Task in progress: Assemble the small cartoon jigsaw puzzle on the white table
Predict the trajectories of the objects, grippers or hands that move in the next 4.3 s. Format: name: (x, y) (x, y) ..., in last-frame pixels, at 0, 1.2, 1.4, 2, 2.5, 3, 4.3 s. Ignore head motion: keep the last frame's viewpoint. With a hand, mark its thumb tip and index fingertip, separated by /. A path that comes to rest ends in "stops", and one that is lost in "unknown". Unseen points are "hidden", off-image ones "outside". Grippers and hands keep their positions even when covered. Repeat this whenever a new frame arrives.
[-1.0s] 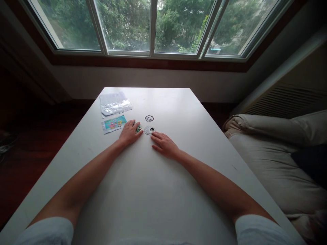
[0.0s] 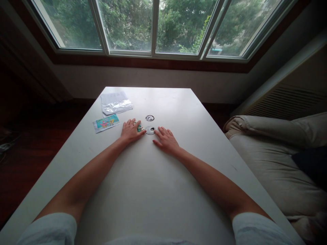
pile of jigsaw pieces: (138, 129) (129, 128) stops
left hand: (145, 131)/(141, 122) (145, 135)/(147, 130) (145, 140)/(148, 136) (147, 149)/(148, 136) (147, 152)/(149, 137) (147, 152)/(147, 138) unknown
right hand: (153, 141)/(154, 130) (155, 140)/(155, 130) (155, 140)/(156, 131) (154, 148)/(155, 135) (152, 151)/(153, 136) (152, 151)/(153, 136) (151, 153)/(152, 137)

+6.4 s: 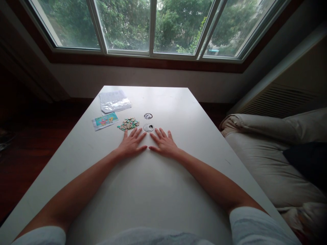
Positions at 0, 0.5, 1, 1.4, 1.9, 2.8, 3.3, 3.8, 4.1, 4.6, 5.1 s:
pile of jigsaw pieces: (129, 125) (129, 125) (129, 125) (130, 122) (134, 123) (142, 139) (154, 141) (147, 141) stops
left hand: (147, 146)/(146, 133) (147, 146)/(147, 133) (146, 146)/(147, 133) (136, 132)/(138, 129) (138, 125)/(136, 116) (145, 143)/(148, 133) (154, 143)/(159, 134) (144, 136)/(146, 134) (147, 142)/(149, 136) (146, 140)/(149, 137) (143, 135)/(147, 130)

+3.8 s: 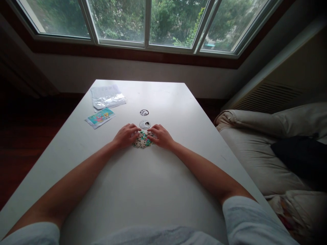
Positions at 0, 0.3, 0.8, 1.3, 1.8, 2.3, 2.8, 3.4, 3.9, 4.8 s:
left hand: (140, 134)/(142, 132) (142, 140)/(145, 133) (142, 138)/(145, 135) (139, 132)/(143, 128) (134, 128)/(136, 128) (139, 134)/(140, 134) (140, 135)/(140, 134) (140, 136)/(142, 135) (140, 136)/(142, 135) (134, 130)/(135, 131)
right hand: (148, 137)/(147, 132) (147, 137)/(146, 133) (149, 133)/(147, 133) (155, 128)/(152, 126) (148, 134)/(148, 133) (148, 134)/(148, 134) (148, 135)/(149, 135) (158, 128)/(157, 128) (155, 137)/(153, 136) (154, 137)/(152, 137)

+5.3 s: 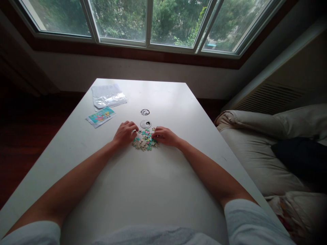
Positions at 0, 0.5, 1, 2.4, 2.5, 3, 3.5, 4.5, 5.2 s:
left hand: (135, 132)/(138, 132) (146, 148)/(145, 142) (143, 142)/(145, 141) (131, 126)/(133, 126) (131, 127)/(134, 125) (144, 141)/(144, 138) (138, 133)/(139, 131) (141, 138)/(141, 132) (143, 143)/(145, 137)
right hand: (154, 138)/(152, 139) (158, 130)/(159, 132) (158, 147)/(157, 143) (151, 140)/(148, 136) (149, 144)/(144, 136) (152, 139)/(148, 131) (149, 142)/(146, 131) (149, 145)/(147, 144) (149, 144)/(150, 144)

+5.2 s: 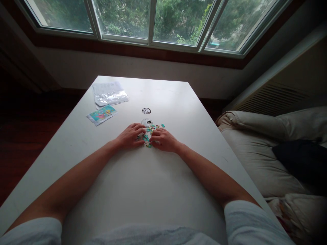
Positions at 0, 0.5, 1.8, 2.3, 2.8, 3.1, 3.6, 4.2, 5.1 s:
left hand: (145, 142)/(147, 135) (142, 135)/(143, 136) (145, 144)/(146, 140) (147, 141)/(147, 140) (140, 130)/(141, 131) (142, 129)/(142, 131) (141, 130)/(140, 131) (142, 135)/(145, 133) (149, 141)/(154, 131)
right hand: (151, 143)/(151, 143) (148, 146)/(148, 143) (150, 140)/(150, 137) (150, 139)/(150, 137) (154, 140)/(154, 139) (154, 142)/(154, 142) (150, 141)/(148, 136) (150, 141)/(148, 138) (154, 133)/(153, 131)

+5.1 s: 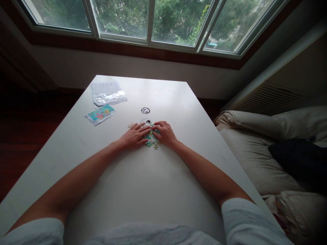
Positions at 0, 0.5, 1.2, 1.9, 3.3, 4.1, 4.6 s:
right hand: (153, 133)/(152, 130) (155, 132)/(154, 131) (168, 121)/(167, 121) (157, 129)/(156, 128) (158, 129)/(155, 128) (159, 127)/(157, 126) (160, 127)/(160, 124)

